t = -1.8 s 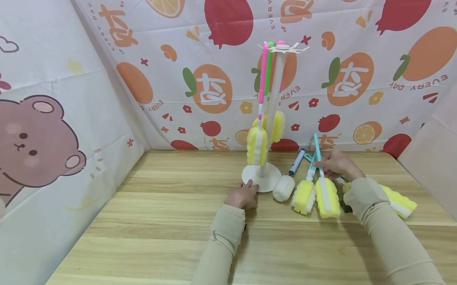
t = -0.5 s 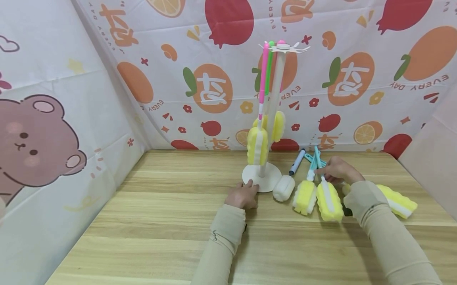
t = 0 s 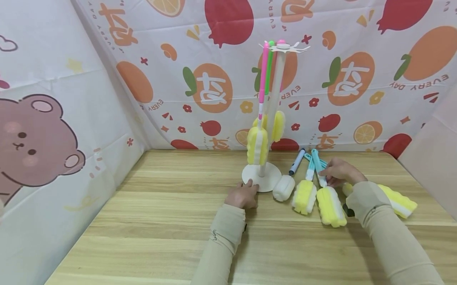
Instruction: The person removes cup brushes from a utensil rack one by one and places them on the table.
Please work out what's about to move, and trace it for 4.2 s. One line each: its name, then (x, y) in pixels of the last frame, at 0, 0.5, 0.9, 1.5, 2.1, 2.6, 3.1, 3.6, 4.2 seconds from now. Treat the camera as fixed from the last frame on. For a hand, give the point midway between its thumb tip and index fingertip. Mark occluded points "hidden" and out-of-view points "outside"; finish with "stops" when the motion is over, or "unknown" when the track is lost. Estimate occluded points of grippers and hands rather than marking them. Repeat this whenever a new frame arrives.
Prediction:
right hand: (310, 177) (311, 177) (311, 168) (308, 157) (305, 147) (303, 140) (300, 135) (296, 131) (287, 131)

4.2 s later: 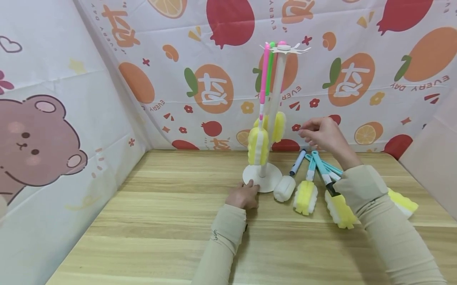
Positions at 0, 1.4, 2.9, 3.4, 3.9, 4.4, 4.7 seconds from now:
right hand: (287, 132) (270, 131) (253, 122) (250, 120) (246, 119) stops

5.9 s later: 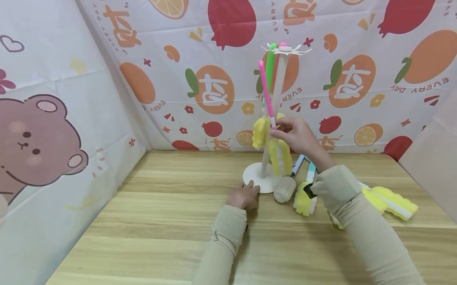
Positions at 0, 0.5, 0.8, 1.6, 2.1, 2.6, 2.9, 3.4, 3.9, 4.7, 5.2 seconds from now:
pink-handled yellow sponge brush: (273, 124) (286, 124) (290, 125) (301, 131) (305, 136) (309, 141) (309, 145) (306, 155) (305, 161) (303, 170) (302, 172)
right hand: (259, 129) (271, 127) (275, 129) (286, 134) (291, 137) (295, 139) (295, 143) (294, 151) (292, 157) (290, 164) (290, 166)

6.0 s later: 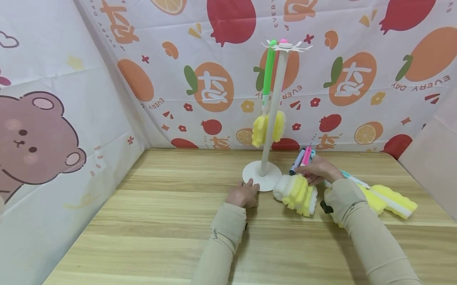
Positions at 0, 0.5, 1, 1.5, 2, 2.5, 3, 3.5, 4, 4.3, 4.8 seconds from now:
right hand: (289, 172) (289, 173) (289, 175) (290, 173) (296, 167) (294, 157) (292, 152) (291, 144) (290, 136) (288, 133) (285, 127)

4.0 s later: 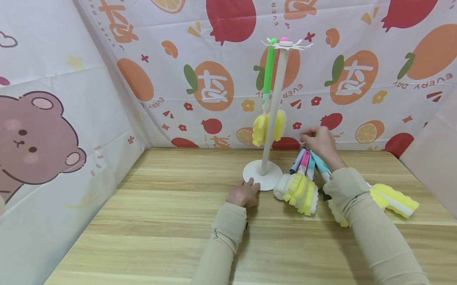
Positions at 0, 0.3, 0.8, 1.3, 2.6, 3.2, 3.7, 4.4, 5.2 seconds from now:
right hand: (290, 136) (289, 132) (285, 127) (283, 120) (277, 112) (274, 106) (269, 98) (268, 100) (267, 102)

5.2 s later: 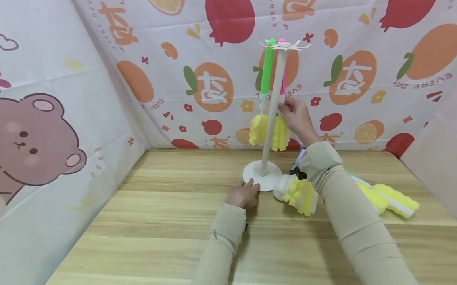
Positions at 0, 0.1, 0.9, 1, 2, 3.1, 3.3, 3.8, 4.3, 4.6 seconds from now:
pink-handled yellow sponge brush: (281, 108) (281, 108) (282, 105) (283, 104) (291, 108) (304, 112) (306, 114) (307, 121) (308, 128) (310, 133)
right hand: (266, 103) (267, 103) (268, 102) (269, 101) (279, 103) (292, 107) (294, 110) (296, 117) (296, 123) (298, 128)

